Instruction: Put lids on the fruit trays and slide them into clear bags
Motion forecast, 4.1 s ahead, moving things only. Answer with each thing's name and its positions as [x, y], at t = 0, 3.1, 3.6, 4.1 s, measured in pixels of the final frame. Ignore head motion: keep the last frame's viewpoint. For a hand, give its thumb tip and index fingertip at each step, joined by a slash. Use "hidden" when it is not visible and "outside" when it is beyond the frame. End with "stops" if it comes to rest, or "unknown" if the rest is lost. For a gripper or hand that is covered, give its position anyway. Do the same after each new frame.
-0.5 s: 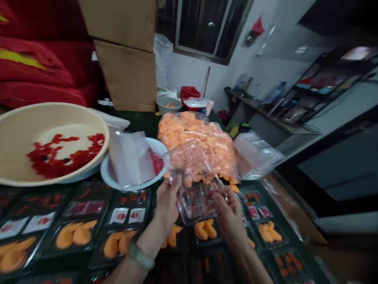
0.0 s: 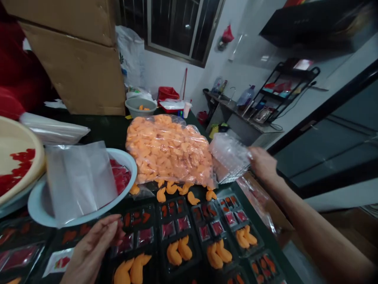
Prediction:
right hand: [255, 154]/[253, 148] [251, 147]/[260, 145] unknown

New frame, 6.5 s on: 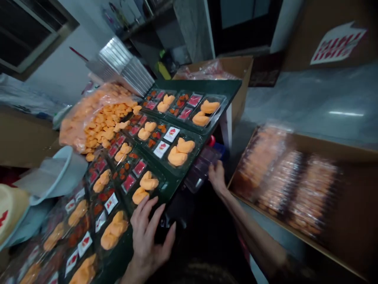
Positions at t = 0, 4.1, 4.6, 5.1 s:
stack of clear plastic lids: [201, 169] outside outside outside
clear plastic lid: hidden [104, 226] [108, 220] outside
left hand: [167, 221]/[165, 208] outside unknown
right hand: [217, 164]/[216, 163] [89, 217]/[104, 219] [104, 237]/[103, 222] outside

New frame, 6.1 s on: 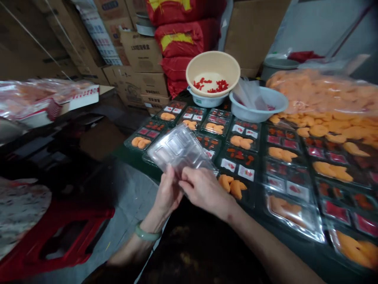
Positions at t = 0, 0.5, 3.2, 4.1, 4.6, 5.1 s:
stack of clear plastic lids: [180, 154] [193, 159] [198, 149] [192, 145] [196, 149] [199, 153]
right hand: [177, 184]/[182, 187] [174, 186]/[171, 188] [245, 168]/[249, 162] [263, 178]/[267, 167] [227, 179]/[237, 164] [228, 168]/[234, 156]

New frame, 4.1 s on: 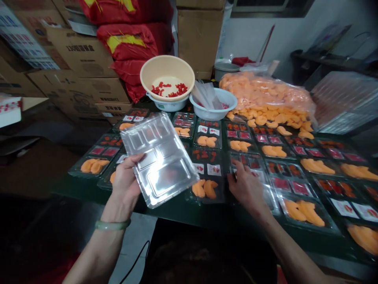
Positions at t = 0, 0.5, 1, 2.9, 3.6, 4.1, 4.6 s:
stack of clear plastic lids: [159, 159] [164, 162] [169, 165] [237, 150] [200, 153] [194, 153] [196, 155]
clear plastic lid: [207, 174] [205, 173] [205, 169] hidden [205, 185] stops
clear plastic lid: hidden hidden hidden hidden [290, 186] [297, 187] [307, 190]
right hand: [232, 174]/[234, 162] [203, 183]/[209, 165] [201, 171]/[205, 159] [281, 194]/[265, 182] [309, 189]/[315, 181] [275, 191]/[277, 173] [272, 184]/[274, 170]

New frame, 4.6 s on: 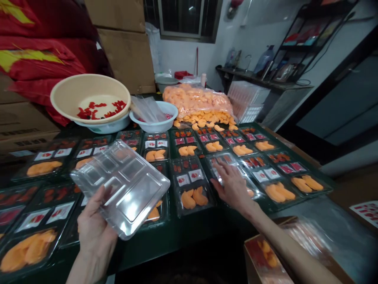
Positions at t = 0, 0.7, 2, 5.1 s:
stack of clear plastic lids: [132, 181] [135, 184] [187, 179] hidden
clear plastic lid: [233, 177] [233, 176] [223, 179] [223, 179]
right hand: [212, 180]/[212, 167] [207, 169]/[213, 154] [175, 207]/[188, 204] [200, 136]/[201, 134]

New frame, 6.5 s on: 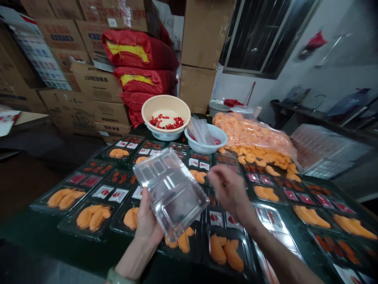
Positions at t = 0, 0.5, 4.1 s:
stack of clear plastic lids: [171, 192] [192, 199] [191, 190]
left hand: [149, 187]/[162, 182] [170, 190]/[196, 190] [196, 193]/[188, 186]
right hand: [209, 174]/[207, 176] [181, 217]/[195, 217] [304, 180]/[303, 168]

